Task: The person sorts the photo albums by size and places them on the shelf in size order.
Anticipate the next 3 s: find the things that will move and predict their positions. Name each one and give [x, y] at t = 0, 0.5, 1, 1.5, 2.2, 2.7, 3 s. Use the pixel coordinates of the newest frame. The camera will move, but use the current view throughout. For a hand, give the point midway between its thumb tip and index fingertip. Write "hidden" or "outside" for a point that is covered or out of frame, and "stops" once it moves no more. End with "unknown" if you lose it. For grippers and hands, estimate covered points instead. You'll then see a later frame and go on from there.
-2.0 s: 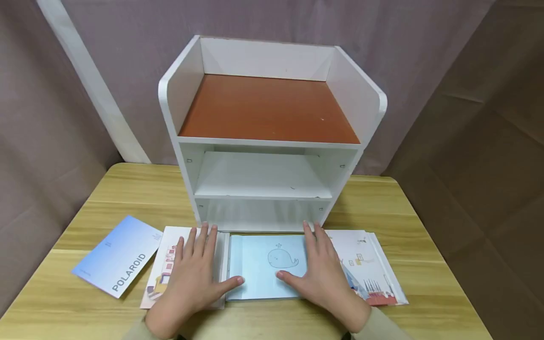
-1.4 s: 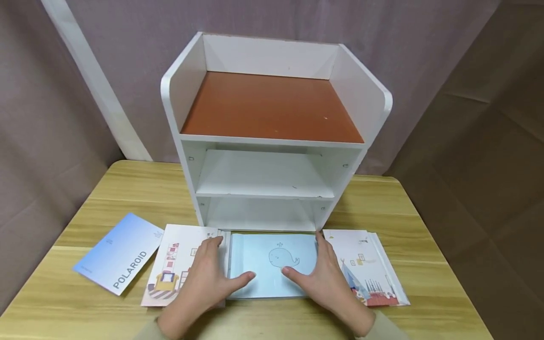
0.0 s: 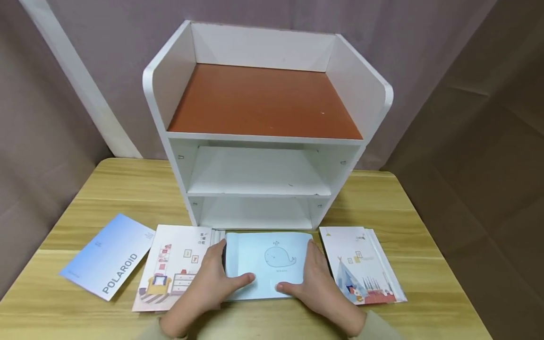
light blue whale photo album: [269, 264] [269, 263] [268, 265] [260, 260] [258, 248] [267, 217] [269, 190]
left hand: [251, 254] [255, 256] [248, 252] [236, 250] [227, 240] [224, 230] [219, 213]
right hand: [304, 260] [303, 260] [308, 254] [309, 244] [306, 252] [323, 222] [329, 197]

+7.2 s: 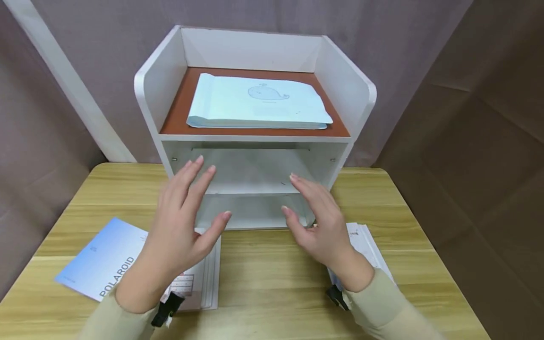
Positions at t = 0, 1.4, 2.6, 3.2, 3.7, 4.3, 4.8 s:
white photo album with yellow armchair cover: [187, 271] [187, 271] [180, 266] [180, 270] [199, 276] [233, 267] [243, 248]
left hand: [231, 191] [187, 249] [178, 255] [177, 256] [194, 256] [216, 254] [224, 250]
right hand: [298, 193] [250, 251] [229, 261] [231, 258] [234, 268] [257, 248] [269, 231]

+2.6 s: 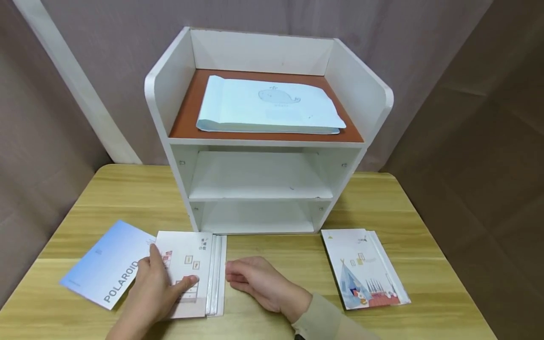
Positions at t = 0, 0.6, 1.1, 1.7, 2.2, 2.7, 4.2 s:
white photo album with yellow armchair cover: [187, 273] [187, 276] [206, 283] [240, 275] [251, 255] [261, 234] [235, 209]
left hand: [183, 259] [182, 261] [200, 261] [223, 259] [231, 256] [249, 252] [222, 227]
right hand: [235, 266] [237, 264] [241, 274] [264, 254] [277, 237] [292, 220] [275, 227]

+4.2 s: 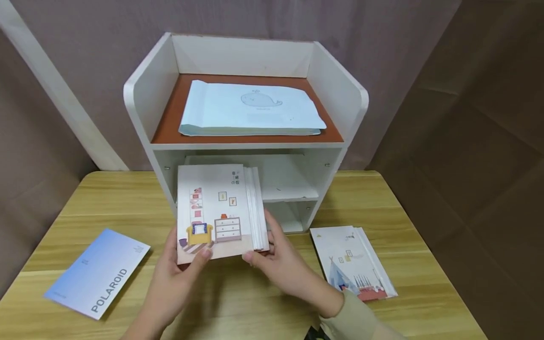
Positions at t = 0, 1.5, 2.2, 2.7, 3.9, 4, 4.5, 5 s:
white photo album with yellow armchair cover: [221, 212] [210, 174] stops
left hand: [210, 230] [194, 202] [198, 219] [220, 228] [294, 257] [304, 260] [328, 260] [332, 264]
right hand: [262, 228] [252, 204] [263, 210] [301, 230] [373, 246] [373, 245] [372, 247] [368, 247]

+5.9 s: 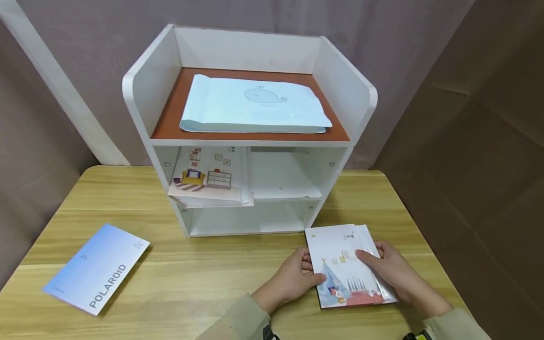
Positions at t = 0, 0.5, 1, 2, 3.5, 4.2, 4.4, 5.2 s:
white photo album with teepee cover: [348, 265] [345, 271] [320, 271] [294, 234] [276, 198] [282, 181] [281, 175] [280, 172]
left hand: [330, 265] [323, 270] [302, 251] [289, 249] [273, 226] [281, 209] [281, 203] [275, 208]
right hand: [369, 248] [365, 249] [342, 249] [331, 216] [312, 226] [313, 212] [310, 206] [310, 208]

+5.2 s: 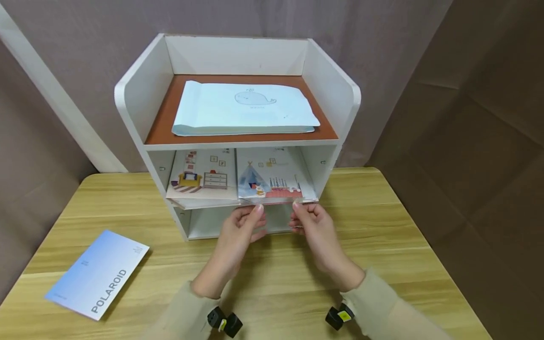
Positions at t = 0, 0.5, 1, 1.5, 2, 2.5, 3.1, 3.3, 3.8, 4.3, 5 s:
blue gradient Polaroid photo album: [99, 273] [99, 273] [99, 273] [99, 273] [105, 276] [115, 281] [135, 283] [146, 286] [184, 284] [222, 272] [247, 258]
left hand: [270, 207] [251, 235] [199, 247] [136, 235] [125, 247] [129, 252] [134, 257] [136, 262] [170, 259] [209, 246] [232, 254]
right hand: [304, 206] [280, 229] [245, 241] [211, 242] [184, 252] [171, 259] [173, 261] [179, 263] [208, 254] [248, 241] [273, 233]

